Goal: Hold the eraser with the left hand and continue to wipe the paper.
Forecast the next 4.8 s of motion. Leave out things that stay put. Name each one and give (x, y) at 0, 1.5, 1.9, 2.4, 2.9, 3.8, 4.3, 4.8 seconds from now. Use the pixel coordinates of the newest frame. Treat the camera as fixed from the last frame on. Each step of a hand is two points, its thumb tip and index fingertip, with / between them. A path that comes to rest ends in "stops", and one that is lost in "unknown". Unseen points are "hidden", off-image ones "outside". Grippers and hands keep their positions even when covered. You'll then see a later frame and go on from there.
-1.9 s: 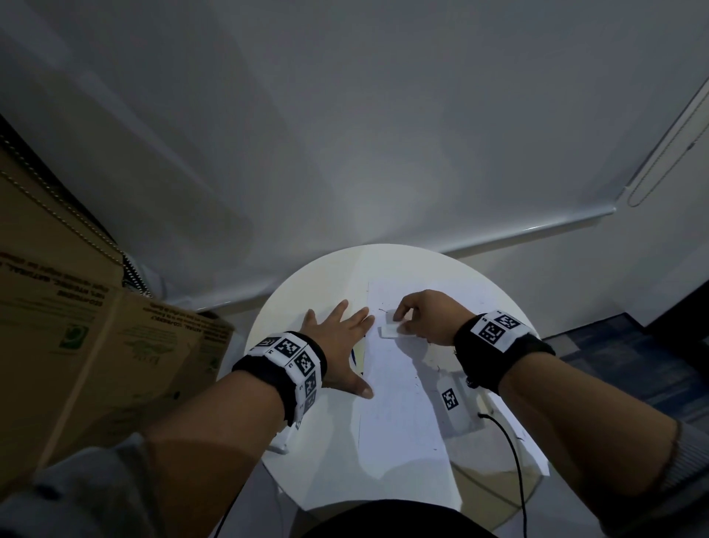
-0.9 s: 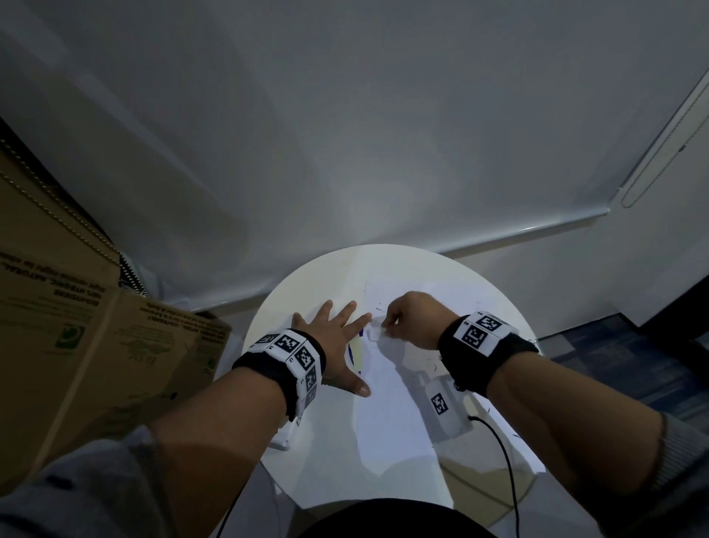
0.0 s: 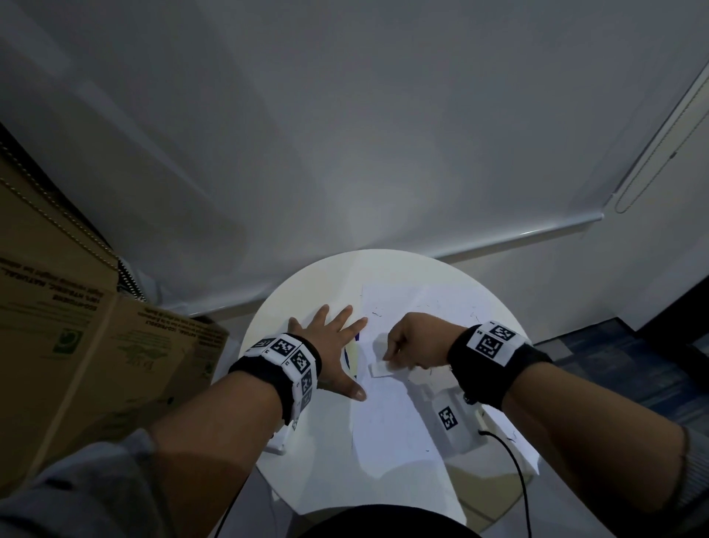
small white eraser: (382, 368) (369, 350) (372, 376) (377, 352) (386, 321) (393, 354) (395, 350) (391, 373)
left hand: (361, 397)/(364, 317) (362, 396)/(364, 317) (362, 395)/(365, 316) (362, 396)/(363, 315) (362, 397)/(362, 315) (362, 396)/(364, 314) (369, 410)/(373, 326) (382, 411)/(375, 326)
right hand: (391, 362)/(391, 362) (377, 349)/(379, 349) (378, 370)/(382, 369) (387, 347)/(389, 348) (395, 320)/(400, 322) (404, 351)/(403, 349) (404, 347)/(402, 346) (402, 368)/(400, 365)

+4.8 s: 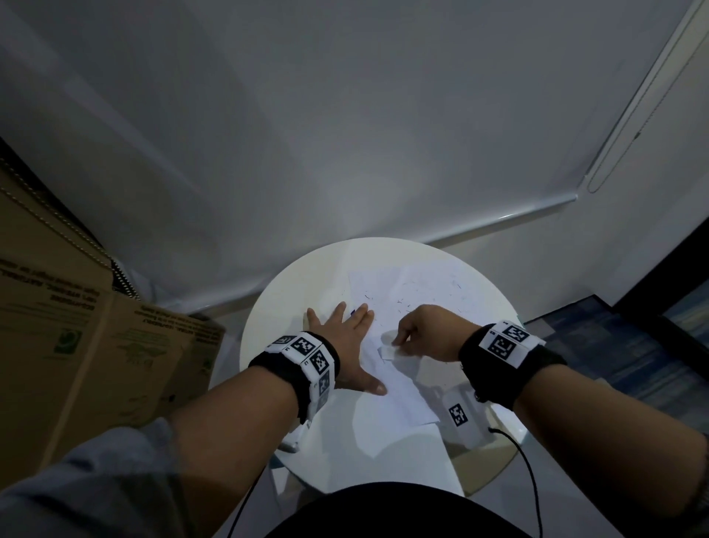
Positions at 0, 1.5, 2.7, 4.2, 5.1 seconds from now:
small white eraser: (390, 352) (400, 327) (394, 340) (387, 328) (412, 317)
left hand: (384, 387)/(371, 309) (399, 381)/(371, 313) (399, 382)/(372, 311) (399, 382)/(373, 312) (407, 377)/(384, 317)
right hand: (400, 345)/(398, 343) (408, 324)/(406, 324) (401, 339)/(396, 337) (394, 324)/(389, 322) (418, 317)/(411, 313)

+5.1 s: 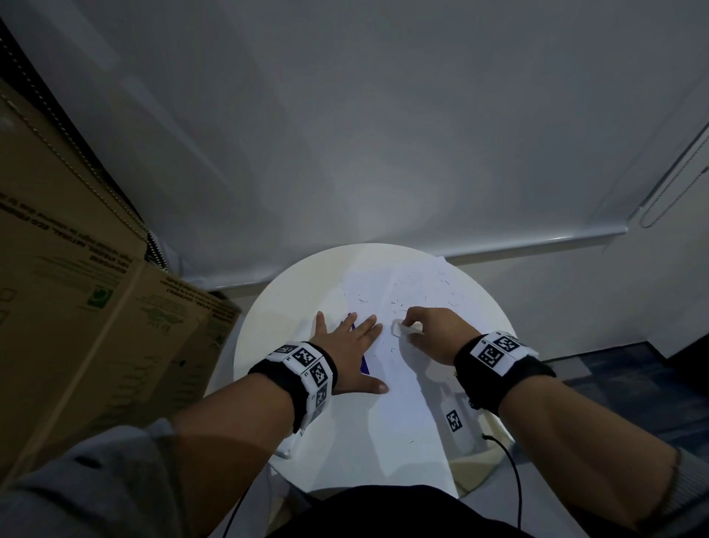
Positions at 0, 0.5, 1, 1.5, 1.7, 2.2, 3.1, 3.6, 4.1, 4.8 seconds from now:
small white eraser: (405, 328) (394, 355) (404, 324) (401, 325) (384, 352) (388, 332) (398, 333) (382, 370) (389, 349) (385, 356)
right hand: (411, 329)/(406, 324) (403, 353)/(396, 347) (410, 324)/(405, 321) (404, 320)/(403, 320) (392, 347)/(388, 341) (394, 332)/(390, 328) (404, 330)/(403, 327) (388, 366)/(386, 362) (398, 345)/(394, 340) (391, 355)/(390, 352)

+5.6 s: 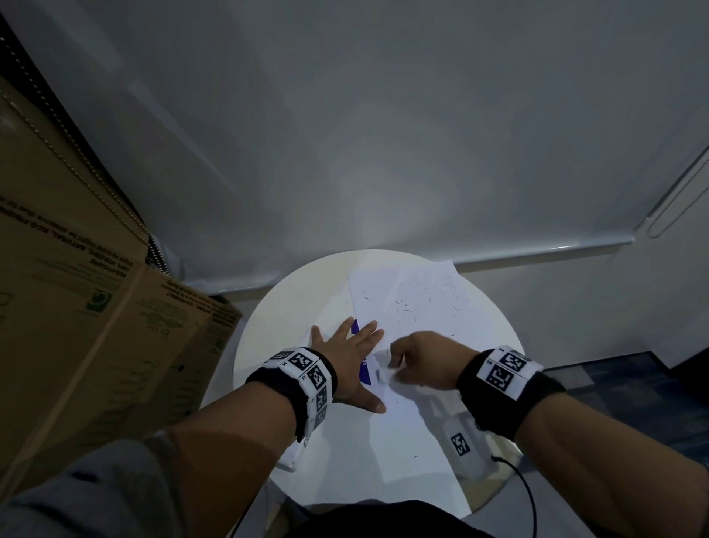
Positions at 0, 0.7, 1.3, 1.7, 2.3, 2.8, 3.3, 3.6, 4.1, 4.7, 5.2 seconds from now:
small white eraser: (387, 375) (398, 370) (395, 358) (397, 361) (383, 362) (395, 341) (404, 377) (392, 375) (382, 357) (411, 336) (408, 359)
left hand: (383, 407)/(380, 329) (382, 406)/(379, 329) (382, 407)/(379, 328) (382, 407)/(379, 329) (382, 407)/(381, 329) (382, 406)/(379, 329) (381, 407)/(379, 329) (381, 407)/(379, 328) (383, 407)/(379, 329) (387, 395)/(383, 326) (396, 398)/(387, 327)
right hand: (395, 373)/(392, 370) (408, 369)/(405, 369) (403, 357)/(400, 352) (407, 359)/(402, 357) (389, 360)/(386, 355) (403, 341)/(402, 339) (411, 375)/(412, 374) (400, 372)/(398, 368) (387, 352)/(383, 345) (418, 335)/(418, 330) (415, 354)/(410, 350)

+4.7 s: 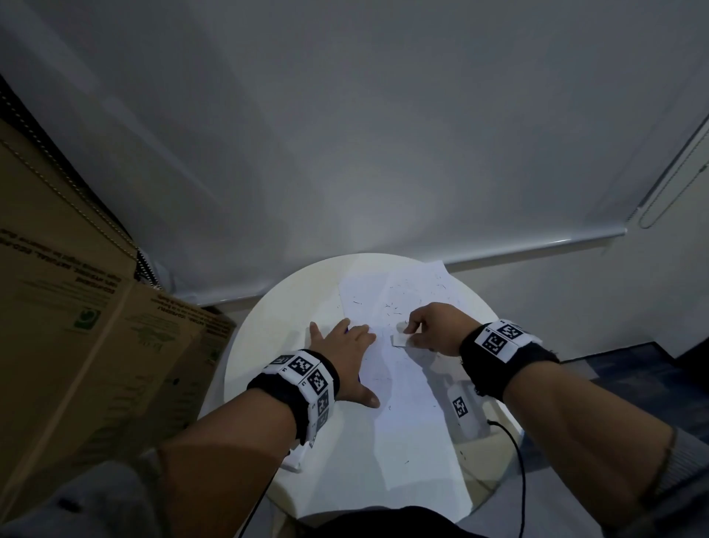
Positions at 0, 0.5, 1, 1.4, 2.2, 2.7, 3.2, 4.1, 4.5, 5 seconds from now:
small white eraser: (401, 339) (398, 363) (408, 341) (399, 361) (394, 370) (392, 375) (400, 355) (401, 385) (419, 352) (412, 356)
left hand: (378, 400)/(373, 331) (387, 403)/(377, 331) (386, 404)/(381, 331) (387, 403)/(382, 331) (387, 404)/(380, 332) (384, 414)/(382, 332) stops
right hand: (408, 338)/(408, 333) (405, 358)/(401, 354) (414, 337)/(412, 333) (407, 356)/(403, 351) (403, 365)/(397, 360) (400, 376)/(398, 366) (406, 356)/(405, 349) (411, 381)/(407, 373) (422, 353)/(421, 346) (420, 358)/(419, 352)

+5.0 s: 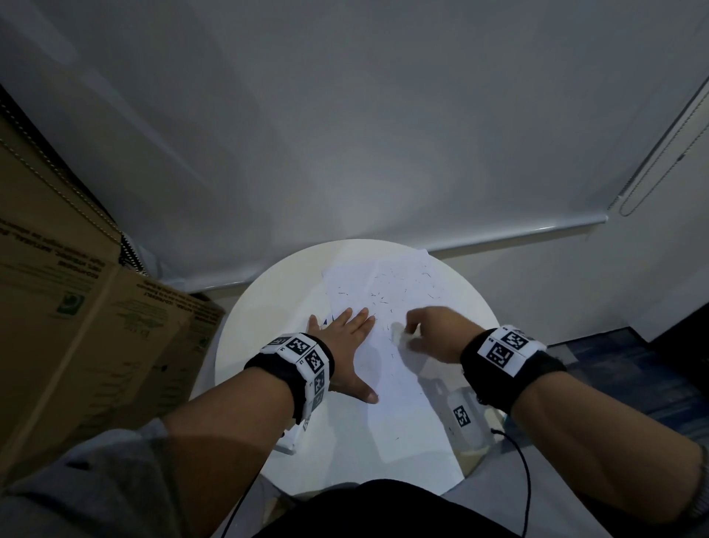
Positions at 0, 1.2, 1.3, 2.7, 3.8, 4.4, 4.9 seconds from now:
small white eraser: (402, 338) (407, 331) (401, 339) (385, 368) (368, 366) (363, 403) (364, 379)
white sheet of paper: (404, 337) (404, 337) (404, 337) (404, 337) (389, 345) stops
left hand: (374, 399)/(373, 315) (374, 399)/(371, 316) (374, 399)/(371, 316) (371, 403)/(371, 316) (361, 418)/(366, 335) (355, 426)/(360, 329) (353, 426)/(358, 330)
right hand: (410, 340)/(408, 334) (410, 331)/(408, 324) (409, 341)/(407, 335) (393, 367)/(388, 360) (373, 368)/(363, 359) (360, 404)/(368, 396) (370, 379)/(372, 374)

